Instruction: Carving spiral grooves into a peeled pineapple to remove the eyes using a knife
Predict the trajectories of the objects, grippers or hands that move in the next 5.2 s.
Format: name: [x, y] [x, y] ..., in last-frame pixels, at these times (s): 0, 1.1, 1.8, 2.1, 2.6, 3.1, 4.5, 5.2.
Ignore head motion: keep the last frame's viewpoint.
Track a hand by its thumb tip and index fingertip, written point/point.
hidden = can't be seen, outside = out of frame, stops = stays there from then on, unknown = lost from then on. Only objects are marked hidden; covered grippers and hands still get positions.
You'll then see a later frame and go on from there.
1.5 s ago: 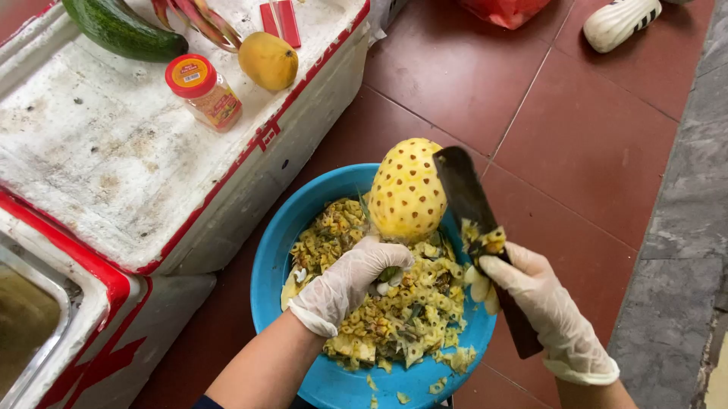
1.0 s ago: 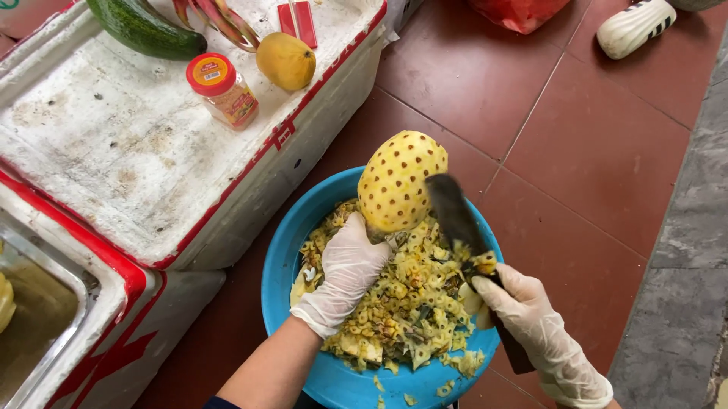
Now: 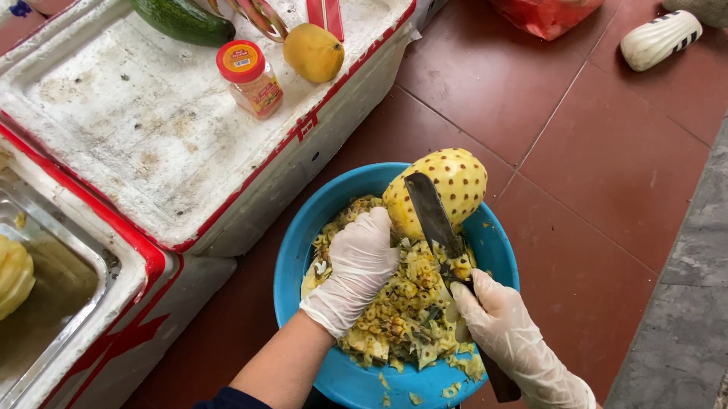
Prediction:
peeled pineapple: [439, 191] [453, 207] [480, 230] [506, 244] [480, 232] [375, 180] [398, 192] [400, 189]
large knife with wooden handle: [457, 270] [435, 254] [474, 291] [477, 239] [489, 237] [506, 274] [533, 377] [567, 347]
left hand: [388, 242]/[380, 227] [412, 238]/[398, 235] [427, 277]/[414, 256] [445, 293]/[433, 260] [424, 267]/[429, 240] [384, 249]/[378, 230] [391, 268]/[387, 250] [392, 266]/[388, 252]
right hand: [453, 287]/[457, 305] [422, 266]/[418, 265] [497, 235]/[491, 247] [494, 233]/[486, 245] [482, 219]/[470, 235] [516, 314]/[498, 261] [567, 398]/[506, 355] [598, 356]/[531, 327]

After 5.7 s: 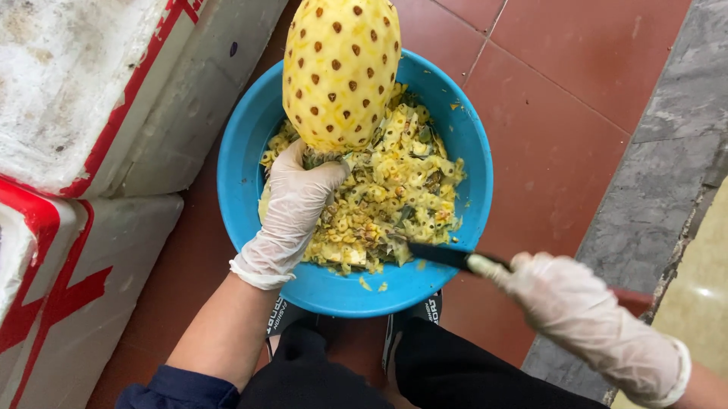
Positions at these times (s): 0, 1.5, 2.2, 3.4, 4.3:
peeled pineapple: [341, 70] [354, 80] [409, 77] [424, 104] [415, 108]
large knife with wooden handle: [495, 267] [577, 163] [462, 161] [441, 167] [424, 159]
left hand: [346, 167]/[340, 141] [352, 180]/[342, 148] [381, 180]/[395, 189] [399, 206]/[400, 215] [400, 198]/[409, 212]
right hand: [521, 277]/[470, 258] [617, 211]/[589, 141] [472, 186]/[475, 196] [450, 190]/[467, 204] [426, 181]/[443, 200]

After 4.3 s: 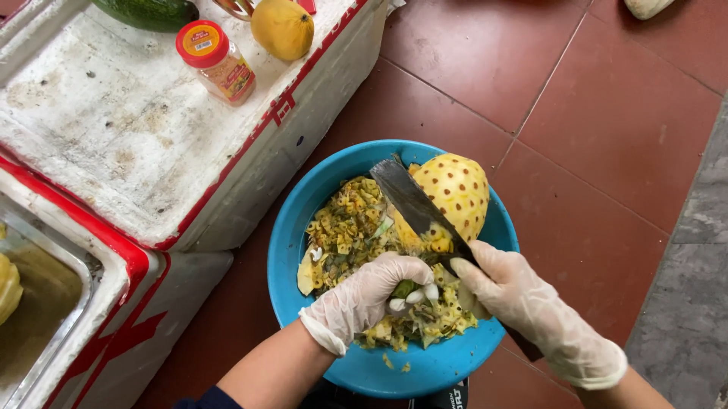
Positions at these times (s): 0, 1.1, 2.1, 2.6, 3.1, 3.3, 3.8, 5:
peeled pineapple: [446, 201] [429, 206] [436, 208] [433, 210] [441, 207] [445, 208] [425, 202] [439, 212]
large knife with wooden handle: [453, 244] [428, 263] [469, 252] [469, 249] [465, 259] [449, 254] [492, 260] [485, 269]
left hand: [428, 278]/[437, 293] [420, 281]/[416, 280] [408, 281]/[398, 282] [408, 280]/[400, 280] [420, 271]/[412, 280] [420, 273]/[423, 281] [406, 270]/[406, 277] [408, 274]/[403, 300]
right hand: [454, 265]/[470, 285] [443, 281]/[459, 290] [474, 269]/[495, 291] [476, 264]/[495, 288] [467, 278]/[478, 296] [454, 271]/[449, 278] [494, 278]/[483, 289] [495, 290]/[488, 297]

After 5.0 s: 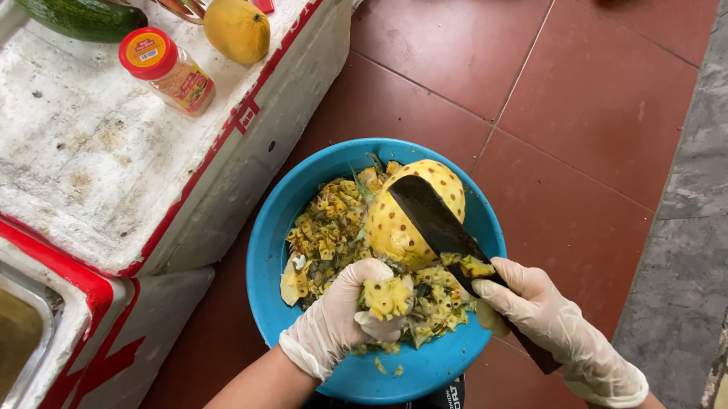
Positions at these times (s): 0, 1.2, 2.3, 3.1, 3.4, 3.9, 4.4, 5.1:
peeled pineapple: [415, 212] [405, 206] [418, 210] [389, 194] [347, 169] [344, 170] [328, 165] [324, 168]
large knife with wooden handle: [469, 265] [430, 250] [461, 263] [475, 264] [476, 281] [457, 296] [468, 290] [508, 321]
left hand: [388, 279]/[384, 307] [415, 273]/[430, 264] [384, 277]/[401, 300] [402, 277]/[415, 283] [376, 250]/[387, 224] [376, 253]/[382, 216] [366, 253]/[390, 218] [363, 253]/[381, 230]
right hand: [479, 286]/[474, 294] [439, 277]/[454, 286] [469, 289]/[473, 308] [481, 285]/[483, 301] [484, 304]/[488, 315] [464, 318]/[468, 328] [479, 313]/[480, 322] [541, 339]/[495, 307]

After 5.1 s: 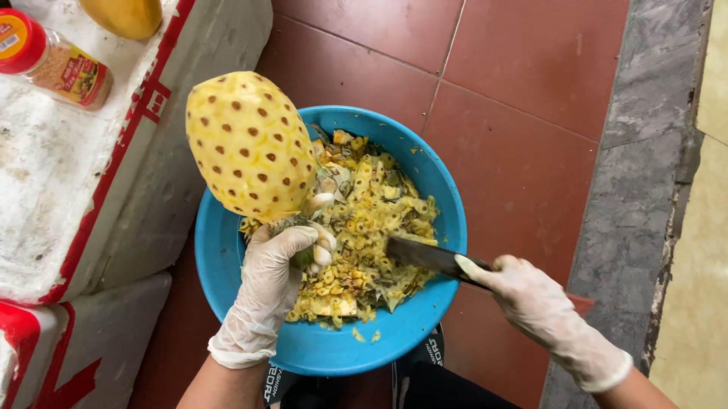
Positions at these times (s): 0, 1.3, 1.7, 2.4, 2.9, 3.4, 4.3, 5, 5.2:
peeled pineapple: [250, 147] [367, 177] [414, 209] [424, 212] [412, 104] [341, 35] [307, 99] [307, 89] [323, 95]
large knife with wooden handle: [472, 270] [436, 167] [428, 174] [445, 179] [618, 20] [404, 160] [348, 198] [348, 190] [344, 169]
left hand: [310, 231]/[328, 203] [337, 266]/[341, 228] [335, 249]/[343, 230] [397, 273]/[351, 145] [428, 206]/[352, 104] [373, 181]/[346, 126] [340, 182]/[308, 141] [334, 176]/[288, 120] [356, 175]/[293, 106]
right hand: [504, 282]/[458, 259] [444, 154]/[407, 170] [474, 154]/[430, 173] [498, 149]/[442, 178] [607, 72]/[503, 120] [414, 210]/[401, 212] [346, 233]/[369, 212] [351, 226]/[376, 220] [344, 205]/[358, 185]

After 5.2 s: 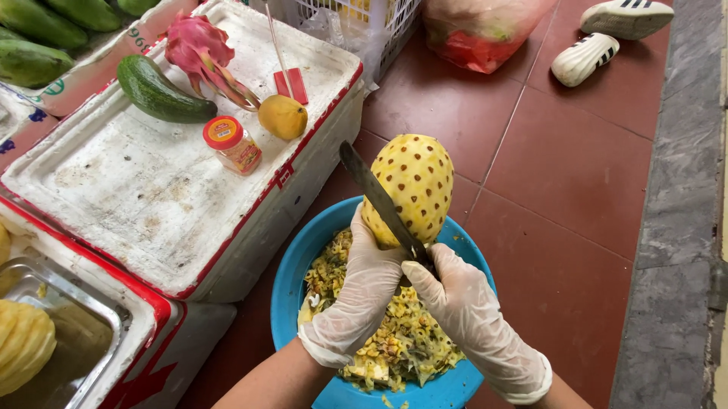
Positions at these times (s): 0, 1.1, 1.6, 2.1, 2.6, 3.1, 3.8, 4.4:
peeled pineapple: [407, 191] [415, 208] [421, 214] [407, 204] [415, 205] [411, 207] [418, 208] [434, 213]
large knife with wooden handle: [409, 241] [438, 257] [437, 257] [414, 272] [429, 273] [426, 273] [429, 272] [438, 273]
left hand: [422, 244]/[384, 195] [414, 272]/[394, 222] [421, 275]/[391, 213] [407, 268]/[384, 213] [414, 263]/[407, 245] [408, 265]/[408, 260] [421, 267]/[424, 264] [433, 274]/[433, 265]
right hand: [409, 265]/[416, 256] [449, 266]/[429, 316] [445, 263]/[429, 314] [420, 294]/[421, 311] [428, 296]/[439, 300] [429, 297]/[426, 293] [429, 294]/[425, 292] [444, 297]/[434, 305]

